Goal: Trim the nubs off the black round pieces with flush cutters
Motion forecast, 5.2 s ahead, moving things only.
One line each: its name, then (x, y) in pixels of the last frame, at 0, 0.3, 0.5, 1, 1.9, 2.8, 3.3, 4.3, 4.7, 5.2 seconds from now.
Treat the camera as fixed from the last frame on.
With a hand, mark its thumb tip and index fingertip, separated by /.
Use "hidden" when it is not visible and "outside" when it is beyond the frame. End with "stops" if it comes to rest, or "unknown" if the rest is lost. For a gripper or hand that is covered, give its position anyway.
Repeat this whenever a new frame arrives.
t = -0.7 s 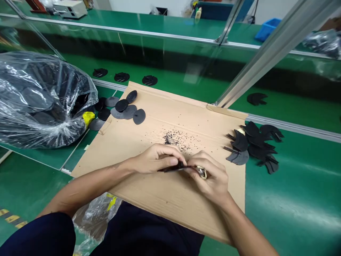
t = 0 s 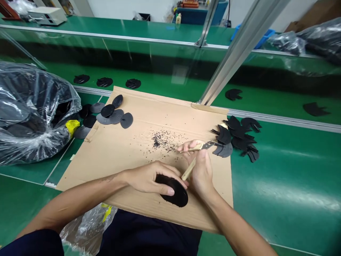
flush cutters with cream handles: (198, 153) (197, 149) (197, 147) (175, 154) (181, 147) (176, 150) (174, 150) (178, 147) (186, 144) (190, 154)
black round layered piece: (173, 191) (171, 185) (170, 180) (150, 147) (152, 156) (155, 138) (158, 144) (161, 157) (160, 143) (169, 156)
left hand: (175, 196)/(189, 191) (174, 187)/(185, 184) (173, 183)/(182, 177) (154, 141)/(160, 134) (159, 152)/(166, 142) (156, 135)/(158, 127) (161, 143)/(162, 135) (164, 152)/(169, 140) (160, 139)/(157, 134) (156, 136)/(165, 147)
right hand: (200, 146)/(190, 148) (175, 160)/(186, 133) (177, 155)/(189, 127) (172, 159)/(170, 142) (181, 148)/(180, 137) (175, 151)/(177, 141) (178, 151)/(176, 143) (178, 150)/(179, 140) (179, 148)/(181, 141) (178, 155)/(184, 151)

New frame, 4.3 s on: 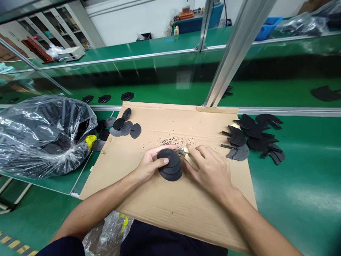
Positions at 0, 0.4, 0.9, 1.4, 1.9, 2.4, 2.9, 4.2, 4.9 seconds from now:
flush cutters with cream handles: (186, 153) (193, 150) (197, 160) (192, 165) (189, 160) (181, 163) (182, 163) (213, 148) (202, 152)
black round layered piece: (170, 164) (168, 150) (178, 163) (174, 170) (166, 106) (162, 100) (154, 97) stops
black round layered piece: (228, 92) (228, 92) (228, 92) (228, 92) (228, 92) (228, 92) (231, 93) (193, 157) (184, 162)
small black oval disc: (135, 131) (135, 131) (135, 131) (135, 131) (135, 131) (135, 131) (135, 131) (138, 131) (168, 148)
left hand: (171, 159)/(175, 146) (166, 146)/(163, 142) (161, 143)/(172, 154) (175, 166)/(176, 166) (164, 104)/(167, 104) (174, 96)/(174, 97) (217, 101)/(218, 95) (133, 130)/(134, 132) (161, 149)/(166, 155)
right hand: (186, 155)/(186, 146) (187, 154)/(188, 146) (186, 161)/(191, 156) (184, 166)/(188, 165) (189, 159)/(187, 153) (184, 170)/(185, 161) (185, 171)/(185, 161) (193, 149)/(202, 152) (185, 155)/(191, 153)

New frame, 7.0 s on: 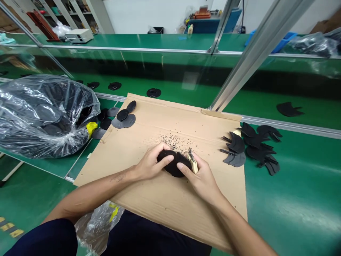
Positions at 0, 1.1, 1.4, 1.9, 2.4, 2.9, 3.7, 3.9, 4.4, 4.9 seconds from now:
flush cutters with cream handles: (193, 161) (192, 163) (192, 165) (189, 167) (193, 169) (190, 170) (187, 172) stops
black round layered piece: (174, 163) (174, 163) (173, 163) (174, 165) (171, 164) (171, 166) (169, 166) (170, 165) (171, 168) (169, 168)
left hand: (173, 157)/(169, 156) (172, 158)/(169, 154) (172, 160)/(172, 155) (175, 165)/(178, 158) (175, 168)/(178, 159) (175, 167)/(179, 162) (174, 170)/(179, 162) (175, 171)/(180, 158) (174, 169)/(177, 166) (174, 170)/(176, 168)
right hand: (176, 161)/(178, 160) (176, 162)/(179, 162) (176, 162)/(179, 163) (176, 162)/(178, 167) (178, 164)/(179, 164) (179, 165)/(178, 166) (178, 167)/(176, 168) (178, 167)/(175, 168) (177, 168)/(175, 169) (176, 169)/(174, 170)

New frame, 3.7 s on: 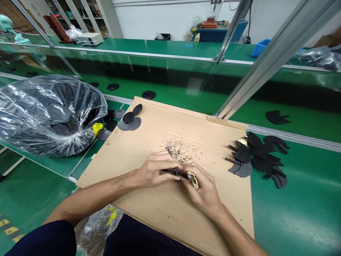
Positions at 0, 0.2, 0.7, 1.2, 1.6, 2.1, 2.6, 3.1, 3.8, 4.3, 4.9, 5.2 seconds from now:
flush cutters with cream handles: (193, 180) (193, 180) (193, 181) (191, 181) (194, 179) (202, 176) (191, 176) (188, 179) (188, 180) (192, 164) (190, 165) (183, 167)
black round layered piece: (175, 172) (176, 172) (176, 174) (174, 174) (174, 175) (178, 170) (171, 172) (170, 178) (167, 179) (171, 177) (165, 150) (169, 155)
left hand: (180, 177)/(185, 169) (181, 178)/(187, 165) (180, 176)/(183, 173) (180, 177)/(182, 175) (182, 182)/(182, 174) (178, 174)/(182, 164) (174, 174)/(176, 167) (173, 179)/(176, 174) (173, 178)/(175, 175) (177, 180)/(187, 164) (168, 142)/(169, 133) (171, 150)/(172, 147)
right hand: (184, 173)/(182, 175) (184, 174)/(181, 174) (182, 175)/(180, 176) (181, 176)/(179, 176) (183, 174)/(181, 174) (185, 170)/(186, 168) (187, 172)/(182, 169) (188, 175)/(181, 169) (193, 172)/(188, 177) (200, 164)/(195, 163) (190, 165)/(191, 153) (188, 167)/(185, 158)

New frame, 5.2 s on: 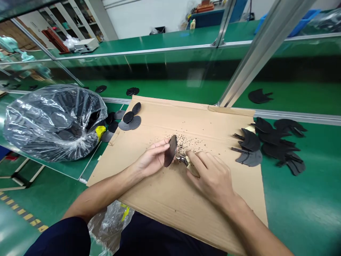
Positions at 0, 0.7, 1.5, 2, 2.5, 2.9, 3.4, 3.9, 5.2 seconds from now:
flush cutters with cream handles: (186, 161) (187, 160) (198, 156) (195, 154) (207, 158) (194, 178) (192, 177) (190, 167) (194, 158)
black round layered piece: (170, 151) (171, 154) (172, 152) (178, 165) (179, 156) (179, 166) (184, 163) (174, 96) (158, 95)
left hand: (172, 145)/(172, 142) (176, 149)/(175, 146) (173, 146)/(172, 143) (179, 161)/(184, 143) (177, 154)/(177, 149) (169, 150)/(182, 149) (181, 161)/(183, 159) (174, 93)/(175, 94) (235, 93)/(225, 90)
right hand: (191, 161)/(187, 153) (196, 162)/(186, 153) (197, 157)/(196, 151) (198, 157)/(196, 145) (195, 156)/(197, 149) (195, 166)/(191, 169) (196, 166)/(190, 169) (194, 169)/(189, 159) (197, 166)/(197, 157)

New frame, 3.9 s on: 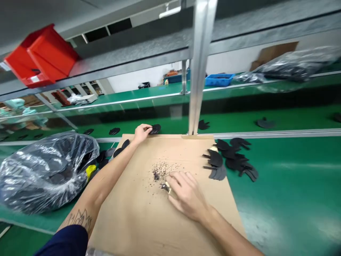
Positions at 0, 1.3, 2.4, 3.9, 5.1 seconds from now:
flush cutters with cream handles: (167, 187) (169, 179) (183, 170) (178, 180) hidden
black round layered piece: (155, 129) (139, 130) stops
black round layered piece: (204, 125) hidden (178, 170) (175, 183) (180, 176)
left hand: (152, 129)/(153, 129) (193, 125)/(187, 123) (128, 144)/(125, 137) (160, 177)/(161, 170) (166, 180)/(169, 170)
right hand: (171, 189)/(165, 179) (173, 185)/(172, 177) (171, 168)/(176, 171) (166, 177)/(170, 178) unknown

